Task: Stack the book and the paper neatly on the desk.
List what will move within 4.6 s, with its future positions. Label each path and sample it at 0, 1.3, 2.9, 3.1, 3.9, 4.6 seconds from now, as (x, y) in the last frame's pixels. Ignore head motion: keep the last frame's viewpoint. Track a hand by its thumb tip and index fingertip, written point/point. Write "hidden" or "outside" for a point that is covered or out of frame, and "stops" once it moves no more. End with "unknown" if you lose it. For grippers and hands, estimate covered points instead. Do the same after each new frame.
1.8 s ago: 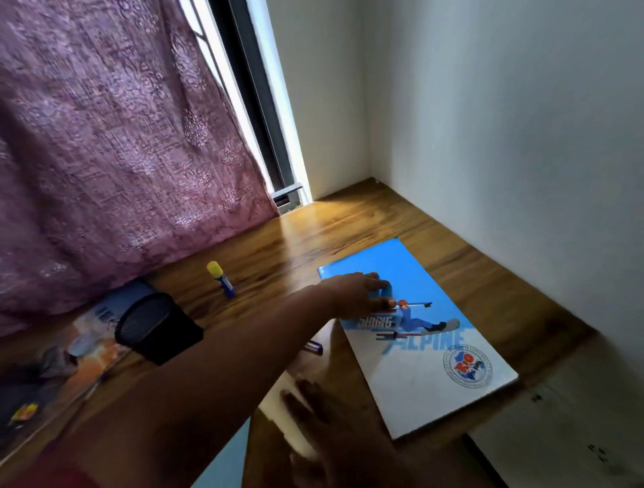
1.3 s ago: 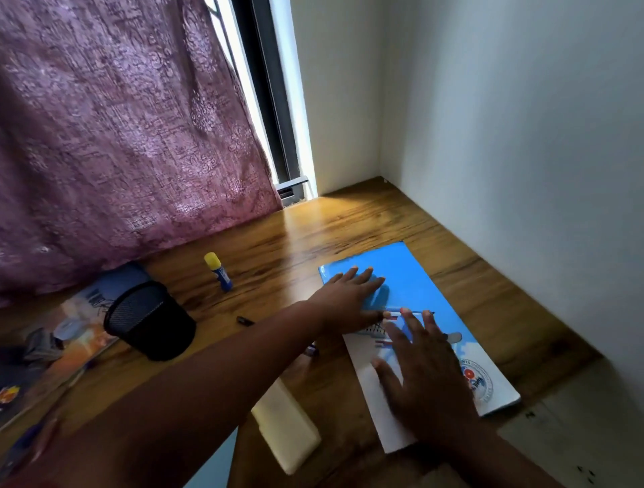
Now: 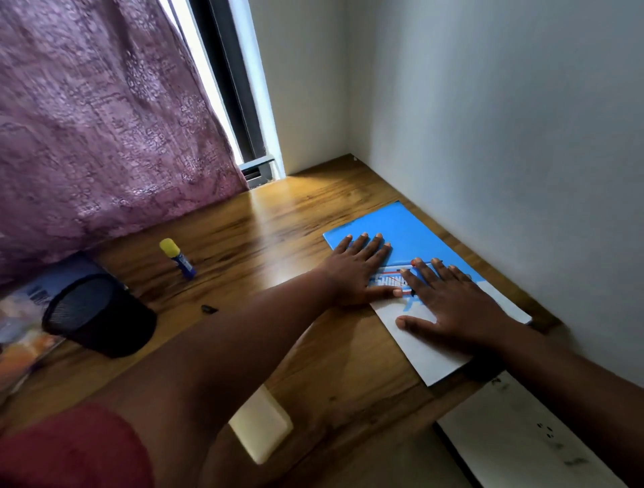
blue and white Alpine notebook: (423, 282) hidden (208, 361) stops
notebook with sunset car cover: (30, 322) (55, 334) outside outside (392, 240) (410, 277)
left hand: (399, 292)/(390, 242) outside outside outside (391, 270)/(375, 250) (429, 315)/(373, 272)
right hand: (399, 317)/(404, 263) outside outside outside (465, 251)/(431, 219) (434, 300)/(424, 263)

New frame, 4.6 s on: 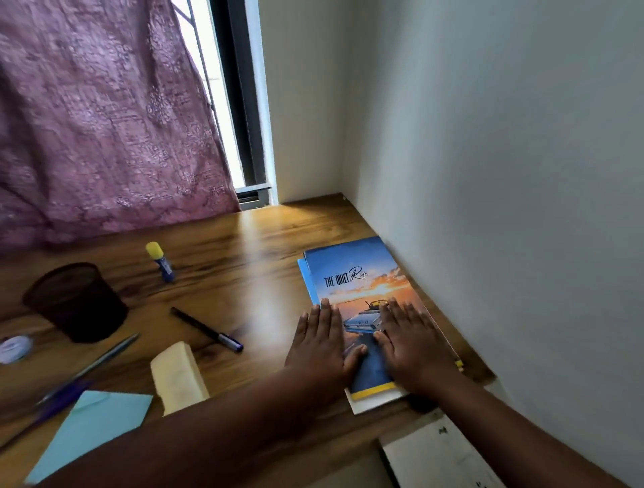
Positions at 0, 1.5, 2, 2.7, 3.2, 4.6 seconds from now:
notebook with sunset car cover: (370, 312) hidden hidden hidden hidden (399, 376)
left hand: (369, 346)/(334, 301) outside outside outside outside outside
right hand: (381, 335)/(384, 301) outside outside outside outside outside

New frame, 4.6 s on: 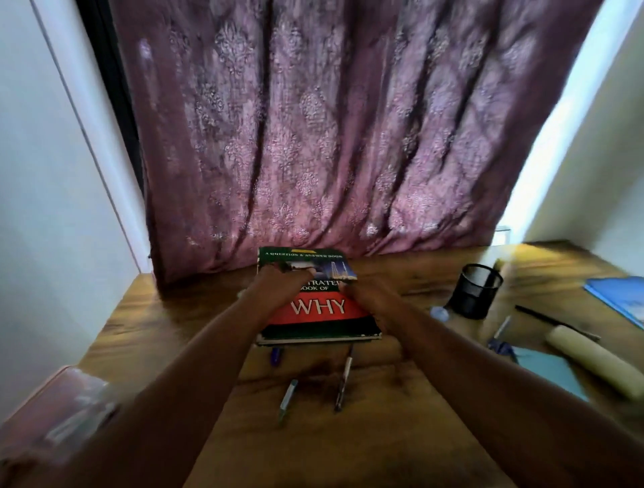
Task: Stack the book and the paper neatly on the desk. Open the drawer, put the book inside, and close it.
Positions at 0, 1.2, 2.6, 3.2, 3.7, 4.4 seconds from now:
green and red Illustrated Book of Why: (314, 293) outside outside outside stops
left hand: (313, 273)/(308, 281) outside outside outside outside (582, 482)/(579, 471)
right hand: (336, 287)/(337, 291) outside outside outside outside outside

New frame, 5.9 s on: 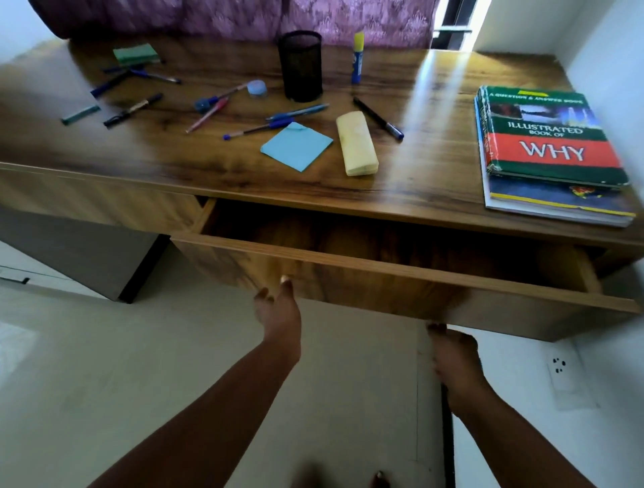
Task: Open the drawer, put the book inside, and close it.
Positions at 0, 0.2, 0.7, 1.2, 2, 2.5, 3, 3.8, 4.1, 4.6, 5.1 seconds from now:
blue and white Alpine notebook: (495, 204) (495, 204) (495, 204) (495, 204) (495, 204) (495, 204) (515, 232) (562, 402) (620, 476) (505, 395) (466, 396)
notebook with sunset car cover: (556, 197) (556, 197) (556, 197) (556, 197) (556, 197) (556, 197) (540, 207) (593, 374) (643, 445) (524, 372) (486, 376)
green and red Illustrated Book of Why: (546, 136) (546, 136) (546, 136) (546, 136) (546, 136) (552, 132) (540, 147) (561, 265) (579, 328) (503, 293) (483, 292)
wooden desk drawer: (387, 287) (389, 287) (383, 299) (376, 362) (366, 401) stops
left hand: (284, 276)/(271, 283) (337, 294)/(316, 246) (355, 315)/(339, 267) (336, 374)/(334, 326) (403, 309)/(421, 294) (508, 153)/(506, 154) (512, 151)/(490, 161) (541, 295)/(497, 241) (540, 354)/(523, 323) (463, 309)/(448, 282) (464, 318)/(430, 271)
right hand: (431, 312)/(436, 325) (443, 301)/(453, 279) (431, 327)/(447, 283) (428, 396)/(449, 341) (556, 330)/(556, 292) (606, 159)/(615, 155) (602, 172)/(591, 174) outside/(633, 277) outside (574, 304)/(557, 308) (522, 308)/(531, 295)

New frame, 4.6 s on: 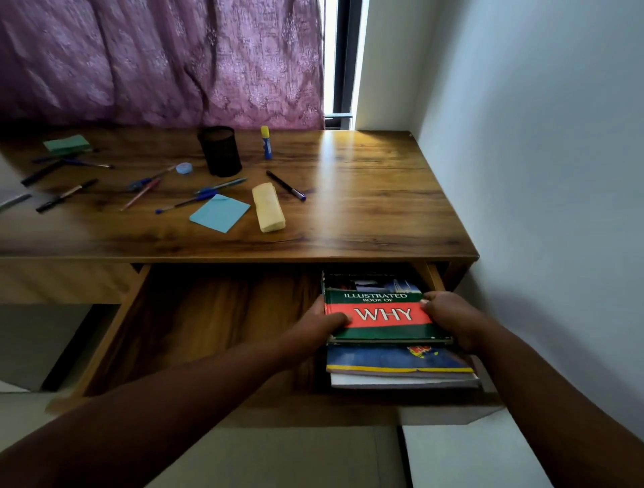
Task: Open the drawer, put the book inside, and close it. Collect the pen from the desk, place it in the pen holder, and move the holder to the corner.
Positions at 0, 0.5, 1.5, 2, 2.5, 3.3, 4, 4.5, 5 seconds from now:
blue and white Alpine notebook: (392, 381) (374, 393) (360, 384) (330, 327) (329, 330) hidden hidden hidden hidden
notebook with sunset car cover: (397, 359) (383, 372) (376, 367) (368, 383) (343, 381) hidden hidden hidden hidden
green and red Illustrated Book of Why: (380, 305) (374, 307) (374, 304) (378, 319) (378, 318) (378, 318) hidden hidden hidden
wooden desk drawer: (282, 411) (282, 411) (282, 411) (282, 411) (300, 405) (310, 306) (312, 285) (314, 281) (298, 274)
left hand: (350, 321)/(342, 303) (359, 329)/(335, 298) (361, 317)/(344, 300) (360, 335)/(355, 323) (319, 419)/(302, 357) (319, 301)/(296, 251) (315, 280)/(299, 238) (303, 270)/(302, 246) (281, 258)/(301, 240)
right hand: (421, 303)/(414, 308) (400, 314)/(409, 304) (390, 311)/(405, 300) (401, 346)/(406, 336) (362, 376)/(372, 359) (337, 299)/(363, 253) (346, 276)/(364, 247) (352, 265)/(365, 244) (335, 251)/(347, 237)

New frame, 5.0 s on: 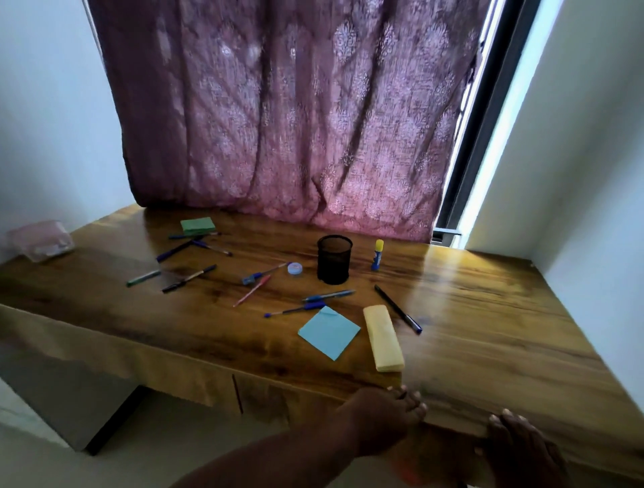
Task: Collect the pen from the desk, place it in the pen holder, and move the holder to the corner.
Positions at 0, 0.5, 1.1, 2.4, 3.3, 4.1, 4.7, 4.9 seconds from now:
wooden desk drawer: (423, 448) (365, 421) hidden hidden hidden hidden hidden hidden
black pen: (399, 309) (399, 309) (391, 301) (346, 240) (347, 246) stops
light blue pen: (328, 296) (328, 296) (338, 294) (334, 231) (336, 246) stops
clear pen with blue cap: (266, 273) (266, 273) (266, 273) (266, 273) (266, 273) (274, 248) (328, 215) (329, 229)
clear pen with blue cap and blue end: (295, 310) (295, 310) (295, 310) (295, 310) (295, 310) (311, 258) (341, 217) (343, 229)
left hand: (399, 413)/(424, 394) (328, 326)/(339, 314) (335, 291)/(327, 289) (336, 231)/(333, 231) (256, 239)/(255, 238) (271, 243)/(268, 243) (331, 193)/(327, 201) (336, 217)/(334, 215)
right hand: (477, 430)/(489, 409) (432, 386)/(428, 376) (396, 310)/(404, 302) (347, 231)/(344, 219) (313, 267)/(308, 265) (324, 260)/(321, 249) (349, 210)/(355, 199) (347, 224)/(350, 216)

